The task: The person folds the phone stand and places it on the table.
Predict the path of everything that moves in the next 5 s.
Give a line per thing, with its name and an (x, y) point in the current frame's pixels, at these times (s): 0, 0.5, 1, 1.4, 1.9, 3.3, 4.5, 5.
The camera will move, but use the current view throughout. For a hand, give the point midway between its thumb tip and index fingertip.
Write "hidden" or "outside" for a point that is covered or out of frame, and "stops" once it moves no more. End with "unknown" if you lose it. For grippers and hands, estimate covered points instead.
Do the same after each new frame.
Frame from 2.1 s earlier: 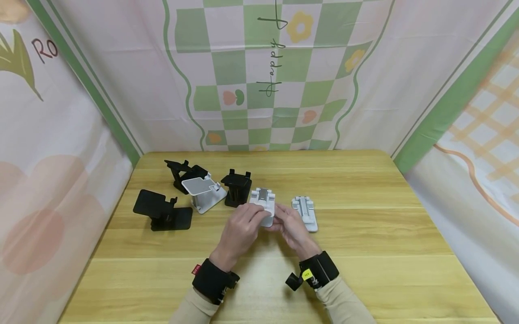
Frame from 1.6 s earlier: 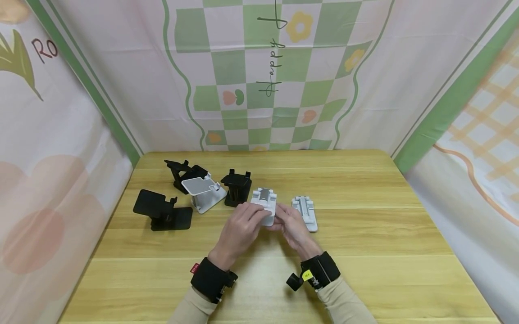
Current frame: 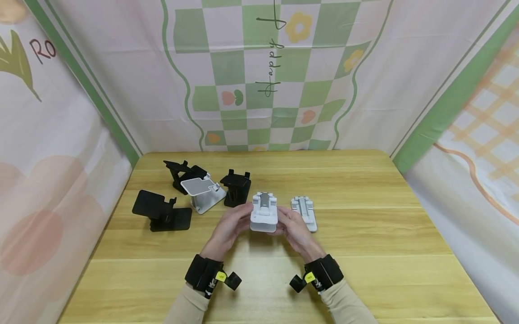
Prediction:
white phone stand: (264, 212) (263, 212) (263, 212) (263, 213) (263, 213) (277, 213) (327, 210) (328, 212)
left hand: (260, 206) (260, 207) (260, 207) (259, 208) (260, 209) (261, 210) (251, 214) (250, 214)
right hand: (280, 210) (279, 208) (280, 210) (280, 210) (279, 212) (296, 209) (347, 205) (346, 206)

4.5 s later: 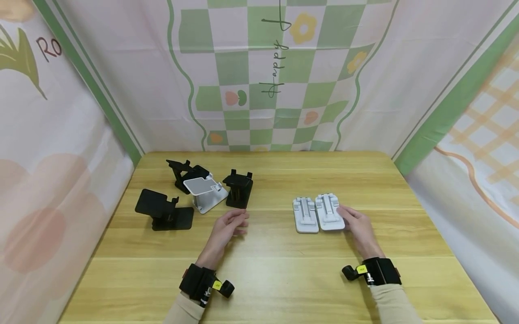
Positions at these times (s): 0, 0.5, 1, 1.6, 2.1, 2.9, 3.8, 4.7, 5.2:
black phone stand: (238, 188) (238, 188) (238, 188) (238, 188) (238, 188) (238, 188) (247, 195) (264, 214) (262, 228)
left hand: (253, 214) (252, 214) (252, 216) (253, 216) (253, 213) (245, 186) (248, 188) (252, 202) (254, 210)
right hand: (349, 206) (348, 207) (348, 210) (349, 213) (348, 213) (356, 206) (348, 200) (300, 202) (279, 226)

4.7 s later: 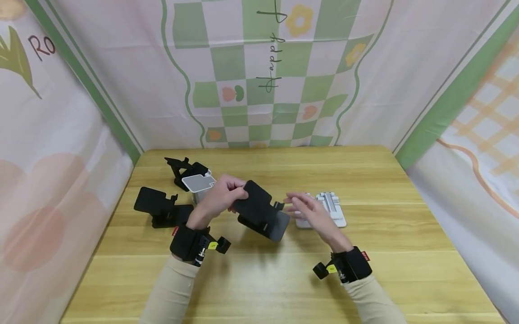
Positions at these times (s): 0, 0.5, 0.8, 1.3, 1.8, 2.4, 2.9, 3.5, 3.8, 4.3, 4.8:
black phone stand: (262, 211) (260, 224) (261, 224) (262, 214) (263, 208) (261, 206) (259, 208) stops
left hand: (250, 198) (252, 206) (251, 204) (258, 188) (266, 190) (267, 192) (267, 195) (267, 197) (266, 196) (264, 193) (263, 191)
right hand: (299, 198) (278, 222) (278, 223) (281, 212) (280, 209) (281, 209) (280, 211) (280, 212) (278, 212) stops

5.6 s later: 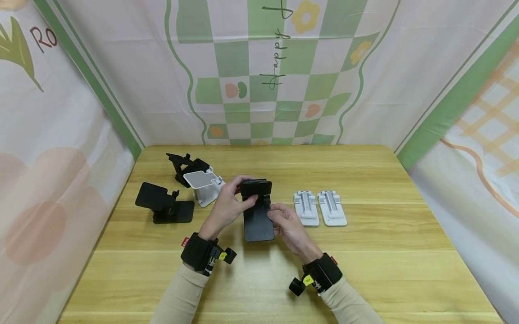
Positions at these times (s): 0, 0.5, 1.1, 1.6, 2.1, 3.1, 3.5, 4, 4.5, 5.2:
black phone stand: (258, 209) (261, 209) (262, 211) (263, 211) (269, 205) (270, 199) (272, 197) (269, 201) (266, 202) (265, 203)
left hand: (266, 189) (269, 188) (268, 190) (270, 192) (276, 201) (279, 208) (280, 207) (259, 187) (263, 191) (266, 199)
right hand: (276, 212) (280, 211) (281, 211) (280, 207) (283, 203) (286, 199) stops

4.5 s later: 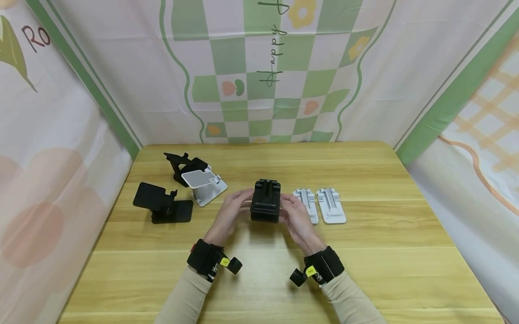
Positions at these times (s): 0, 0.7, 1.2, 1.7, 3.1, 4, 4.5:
black phone stand: (265, 201) (264, 202) (264, 203) (265, 203) (326, 197) (356, 202) (354, 203)
left hand: (262, 190) (265, 197) (265, 198) (266, 200) (230, 190) (206, 187) (199, 187)
right hand: (286, 197) (286, 195) (284, 197) (284, 200) (346, 188) (378, 193) (376, 195)

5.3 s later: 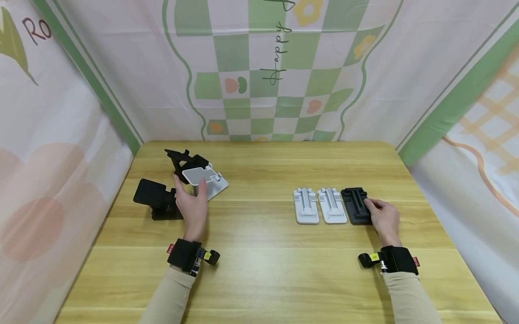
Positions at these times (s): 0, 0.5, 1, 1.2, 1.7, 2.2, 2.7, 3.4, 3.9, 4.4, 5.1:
white phone stand: (206, 182) (206, 181) (206, 181) (208, 182) (218, 179) (230, 181) (244, 187) (253, 198) (255, 204) (257, 202) (257, 199)
left hand: (195, 176) (201, 176) (202, 175) (202, 174) (209, 170) (222, 173) (235, 174) (251, 180) (259, 185) (261, 183) (266, 191)
right hand: (378, 200) (378, 201) (388, 192) (390, 187) (366, 179) (327, 178) (296, 184) (275, 196) (271, 205) stops

